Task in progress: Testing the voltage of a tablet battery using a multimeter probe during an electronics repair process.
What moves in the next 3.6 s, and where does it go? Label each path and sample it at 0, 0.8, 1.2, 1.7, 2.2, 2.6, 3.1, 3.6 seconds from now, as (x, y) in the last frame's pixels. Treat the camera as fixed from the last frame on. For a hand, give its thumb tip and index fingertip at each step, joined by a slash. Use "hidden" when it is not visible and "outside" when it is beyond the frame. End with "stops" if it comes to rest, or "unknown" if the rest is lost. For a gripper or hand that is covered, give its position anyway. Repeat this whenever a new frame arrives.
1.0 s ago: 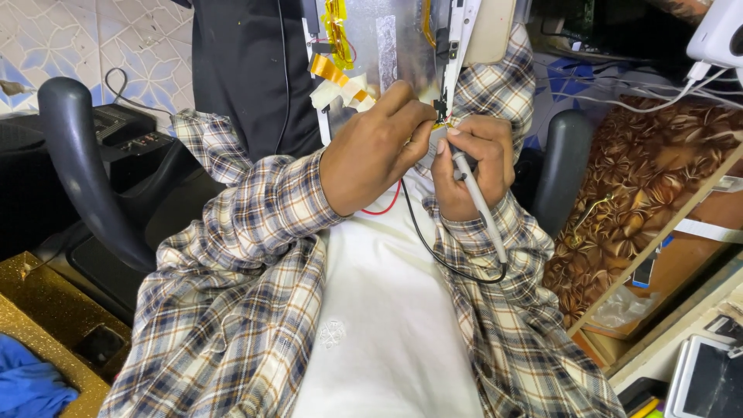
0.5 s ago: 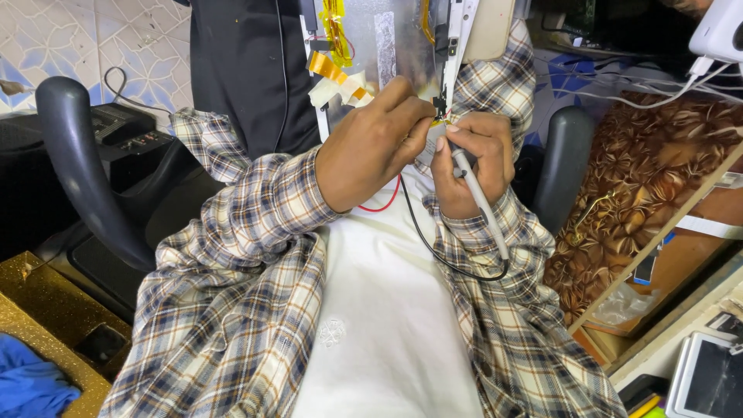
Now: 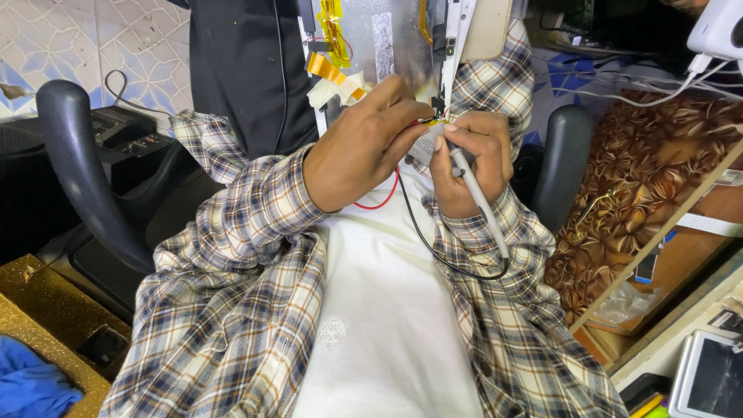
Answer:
red multimeter probe: (416, 122) (398, 126) (395, 128) (394, 127) (393, 119) (391, 118) (398, 121) hidden
grey multimeter probe with black lead: (478, 194) (479, 194) (476, 196) (477, 194) (480, 191) (483, 189) (487, 186) (488, 183)
left hand: (424, 128)/(429, 115) (423, 123)/(431, 114) (425, 123)/(432, 116) (426, 119)/(434, 115) (425, 118)/(436, 112) (424, 123)/(417, 124) (426, 119)/(420, 121) (417, 112)/(435, 107)

